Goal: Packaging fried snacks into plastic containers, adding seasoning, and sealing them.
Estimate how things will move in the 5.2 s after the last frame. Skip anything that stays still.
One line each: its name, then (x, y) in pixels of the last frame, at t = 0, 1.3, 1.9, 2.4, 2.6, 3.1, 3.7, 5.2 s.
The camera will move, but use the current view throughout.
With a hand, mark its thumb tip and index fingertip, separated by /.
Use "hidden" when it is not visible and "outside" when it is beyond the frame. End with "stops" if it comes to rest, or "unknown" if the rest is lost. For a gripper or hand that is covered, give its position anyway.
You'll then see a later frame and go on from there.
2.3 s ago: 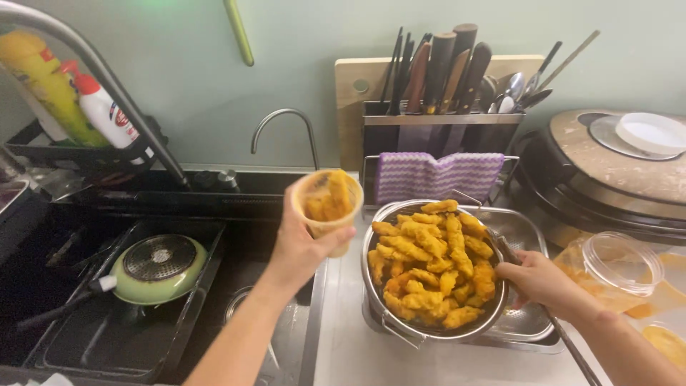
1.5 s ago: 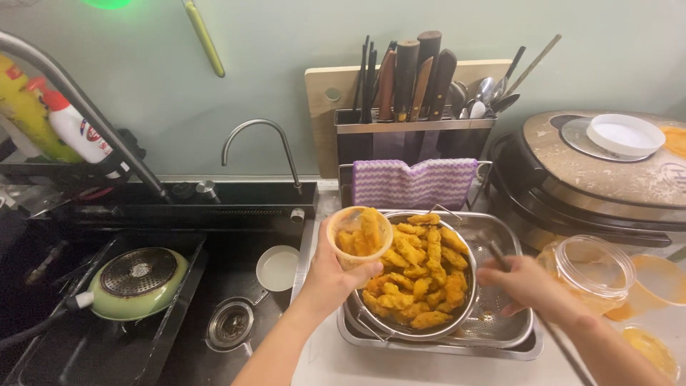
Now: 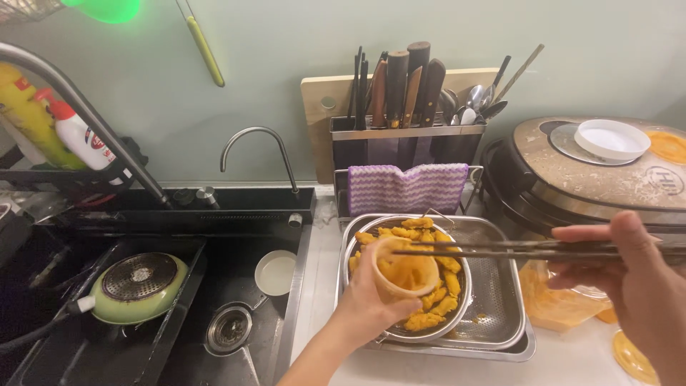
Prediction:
clear plastic cup of fried snacks: (401, 272) (528, 297) (547, 288) (532, 275) (526, 281) (537, 277) (538, 286) (547, 278)
metal tongs: (547, 250) (471, 357) stops
white plastic spoon: hidden hidden hidden hidden hidden (586, 266) (565, 272) (626, 262)
left hand: (418, 305)/(393, 242) (564, 331)/(518, 257) (584, 310)/(536, 258) (564, 299)/(513, 242) (554, 286)/(515, 248) (566, 300)/(528, 251) (569, 307)/(527, 259) (585, 300)/(541, 254)
right hand: (641, 214)/(573, 239) (598, 294)/(584, 273) (641, 260)/(627, 239) (596, 287)/(560, 280) (592, 293)/(572, 297) (577, 270)/(564, 252) (566, 282)/(564, 277) outside

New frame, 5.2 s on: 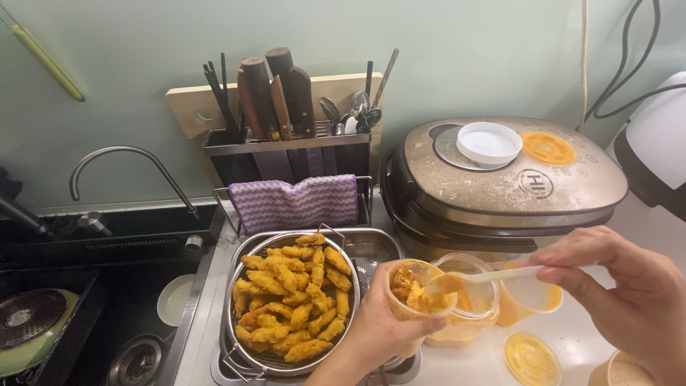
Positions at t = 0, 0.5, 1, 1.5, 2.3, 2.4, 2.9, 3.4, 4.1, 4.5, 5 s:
clear plastic cup of fried snacks: (417, 298) (399, 291) (397, 293) (423, 301) (424, 303) (454, 322) (489, 373) (486, 373) (481, 370) (483, 371) (483, 379)
white plastic spoon: (482, 278) (464, 285) (467, 281) (511, 248) (509, 241) (498, 264) hidden hidden hidden hidden hidden
clear round cup lid with yellow powder stains: (533, 360) (533, 360) (533, 360) (533, 360) (533, 360) (533, 360) (522, 347) (556, 346) (480, 365) (480, 366) (480, 375)
left hand: (445, 322)/(418, 270) (423, 307)/(399, 262) (421, 311)/(398, 265) (447, 329)/(423, 272) (446, 313)/(425, 270) (477, 356)/(454, 290) outside/(478, 335) outside/(464, 331) (468, 359)/(467, 338) (476, 370)/(457, 341) (462, 349)/(466, 349)
right hand: (545, 273)/(549, 265) (465, 274)/(474, 266) (470, 271)/(470, 271) (567, 233)/(558, 230) (550, 237)/(554, 230) (510, 265)/(516, 250) (520, 380)/(527, 370) (607, 343)/(592, 334) (509, 357)/(494, 333) (506, 354)/(496, 329) (510, 371)/(482, 333)

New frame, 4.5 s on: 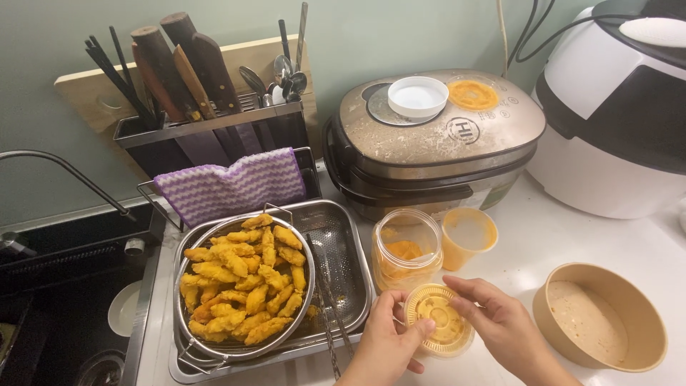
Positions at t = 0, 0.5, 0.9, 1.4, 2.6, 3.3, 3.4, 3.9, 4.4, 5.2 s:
clear plastic cup of fried snacks: (437, 321) (437, 328) (435, 330) (436, 326) (448, 339) (434, 336) (443, 328) (437, 224) (349, 261) (337, 266)
clear round cup lid with yellow powder stains: (438, 317) (439, 325) (435, 326) (436, 322) (447, 335) (436, 330) (448, 314) (472, 189) (360, 221) (345, 226)
left hand: (430, 322)/(413, 298) (415, 304)/(421, 304) (424, 323)/(414, 281) (452, 375)/(420, 280) (472, 363)/(441, 297) (444, 374)/(413, 297) (432, 355)/(399, 285) (258, 267)/(316, 254) (235, 272)/(286, 261) (241, 273)/(284, 263)
right hand: (456, 302)/(446, 281) (459, 316)/(432, 286) (438, 340)/(428, 283) (434, 365)/(436, 281) (461, 308)/(434, 293) (441, 374)/(427, 308) (461, 348)/(443, 297) (406, 266)/(405, 233) (388, 246)/(385, 219) (366, 253)/(367, 224)

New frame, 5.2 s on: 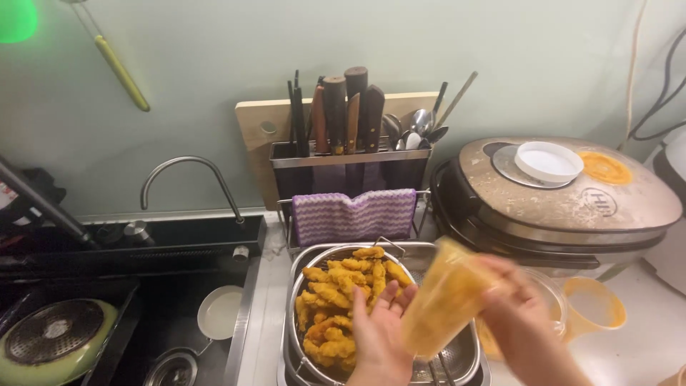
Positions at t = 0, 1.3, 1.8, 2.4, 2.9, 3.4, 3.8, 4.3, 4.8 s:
clear plastic cup of fried snacks: (448, 299) (439, 288) (507, 254) (438, 307) (442, 297) (475, 271) (449, 287) (439, 287) (452, 289)
clear round cup lid with yellow powder stains: (472, 263) (462, 256) (561, 224) (460, 274) (472, 257) (516, 239) (473, 253) (468, 256) (475, 257)
left hand: (355, 287)/(395, 286) (445, 319)/(416, 282) (362, 274)/(414, 273) (352, 278)/(402, 274) (357, 277)/(404, 275) (363, 279)/(405, 278) (366, 283)/(402, 283) (395, 278)/(400, 266) (413, 290)/(446, 300)
right hand: (485, 292)/(481, 264) (480, 276)/(465, 241) (564, 251)/(524, 227) (476, 298)/(461, 273) (482, 283)/(475, 258) (524, 263)/(491, 238) (487, 277)/(483, 255) (479, 276)/(467, 255) (503, 291)/(487, 239)

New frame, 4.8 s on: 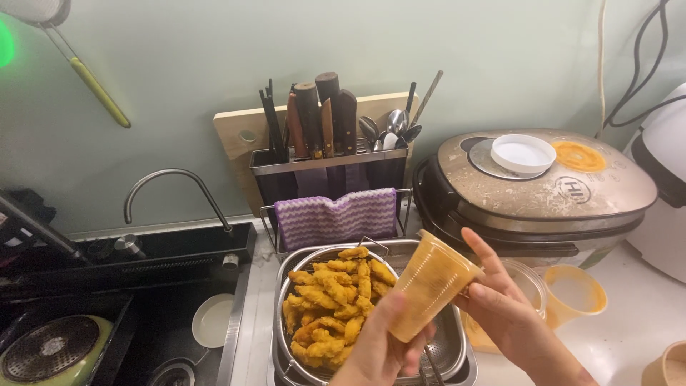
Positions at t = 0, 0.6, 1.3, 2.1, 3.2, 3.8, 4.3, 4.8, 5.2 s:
clear plastic cup of fried snacks: (431, 285) (470, 260) (462, 264) (462, 260) (435, 293) (454, 280) (473, 255) (464, 260) (419, 299)
clear round cup lid with yellow powder stains: (451, 253) (509, 232) (496, 233) (496, 230) (464, 261) (489, 249) (513, 232) (500, 235) (442, 264)
left hand: (394, 289)/(428, 297) (334, 279)/(383, 266) (334, 283)/(381, 273) (334, 279)/(375, 272) (388, 290)/(434, 335) (332, 279)/(377, 266) (332, 280)/(371, 268) (335, 281)/(369, 272) (369, 279)/(388, 273)
right hand: (477, 284)/(463, 234) (519, 254)/(482, 225) (486, 263)/(465, 239) (506, 246)/(477, 224) (477, 285)/(452, 244) (496, 272)/(471, 250) (526, 251)/(492, 230) (512, 250)/(481, 227) (448, 280)/(438, 263)

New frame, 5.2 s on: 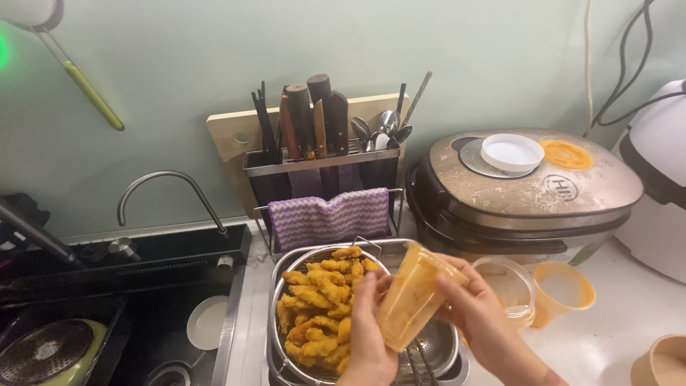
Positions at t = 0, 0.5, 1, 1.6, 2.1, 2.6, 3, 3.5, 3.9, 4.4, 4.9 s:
clear plastic cup of fried snacks: (416, 296) (418, 274) (428, 296) (455, 266) (451, 262) (450, 266) (419, 298) (424, 284) (426, 289) (412, 299) (418, 298)
clear round cup lid with yellow powder stains: (437, 262) (426, 247) (453, 261) (487, 235) (483, 232) (480, 235) (441, 264) (450, 259) (455, 258) (438, 265) (442, 264)
left hand: (366, 277)/(384, 271) (425, 306)/(407, 282) (385, 284)/(429, 323) (327, 279)/(374, 269) (334, 279)/(376, 270) (342, 278)/(378, 272) (359, 277)/(385, 274) (435, 318)/(402, 271) (382, 282)/(434, 322) (331, 274)/(379, 266) (344, 273)/(386, 268)
right hand: (444, 277)/(434, 261) (446, 283)/(443, 238) (470, 287)/(448, 253) (493, 252)/(468, 234) (495, 250)/(464, 231) (494, 250)/(466, 233) (448, 278)/(436, 262) (451, 273)/(445, 256) (465, 287)/(451, 239) (449, 286)/(437, 263) (448, 281)/(438, 262)

